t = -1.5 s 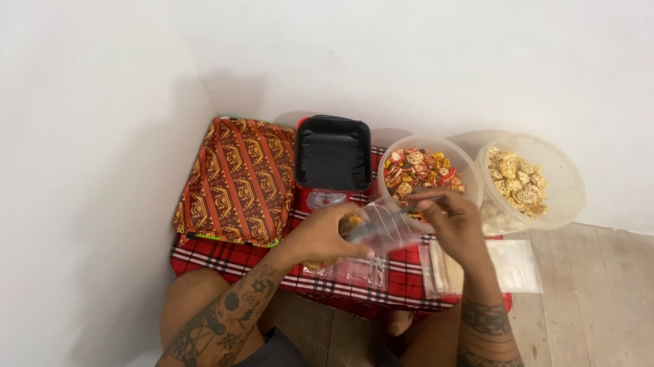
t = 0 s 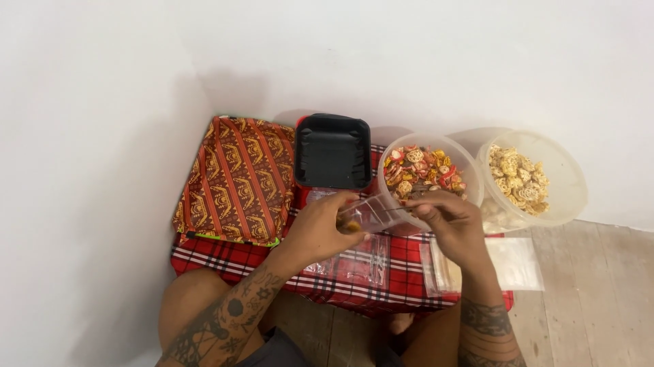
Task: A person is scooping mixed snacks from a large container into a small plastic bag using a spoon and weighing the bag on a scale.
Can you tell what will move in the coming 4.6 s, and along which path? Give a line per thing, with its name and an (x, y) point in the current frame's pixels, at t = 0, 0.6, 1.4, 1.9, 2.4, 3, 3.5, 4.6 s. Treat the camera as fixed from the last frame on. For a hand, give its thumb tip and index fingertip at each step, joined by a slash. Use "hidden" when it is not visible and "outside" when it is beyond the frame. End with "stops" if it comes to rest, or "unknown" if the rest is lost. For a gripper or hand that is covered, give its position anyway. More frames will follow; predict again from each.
small clear plastic bag with snacks: (366, 217) (365, 211) (375, 210) (383, 221) (378, 228) (373, 222) (375, 218) (374, 209)
metal spoon: (393, 210) (396, 202) (407, 200) (411, 211) (404, 215) (394, 218) (399, 220) (399, 202)
left hand: (364, 237)/(357, 202) (365, 231)/(360, 206) (376, 232)/(370, 205) (382, 245)/(378, 204) (389, 252)/(376, 216) (389, 253)/(366, 220) (391, 250)/(371, 220) (379, 226)/(365, 207)
right hand: (416, 207)/(410, 205) (425, 198)/(418, 196) (442, 192)/(432, 191) (447, 203)/(437, 202) (439, 203)/(426, 204) (425, 213)/(412, 209) (422, 219)/(412, 214) (440, 196)/(427, 193)

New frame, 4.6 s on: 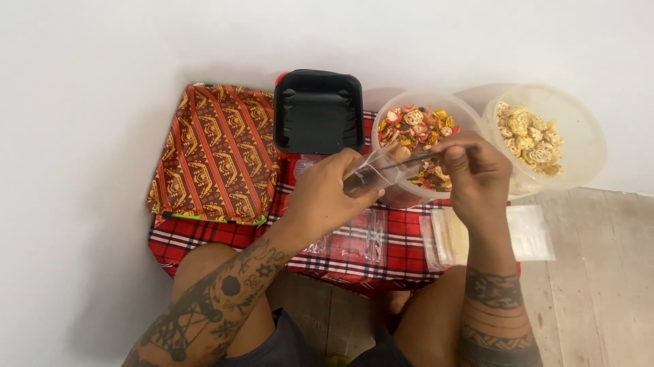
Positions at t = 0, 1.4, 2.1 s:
small clear plastic bag with snacks: (372, 173) (356, 167) (358, 169)
metal spoon: (402, 163) (456, 131) (432, 141)
left hand: (380, 192)/(361, 173) (364, 187)/(351, 165) (372, 190)/(353, 172)
right hand: (451, 149)/(434, 150) (498, 127)/(492, 124) (473, 138)/(461, 140)

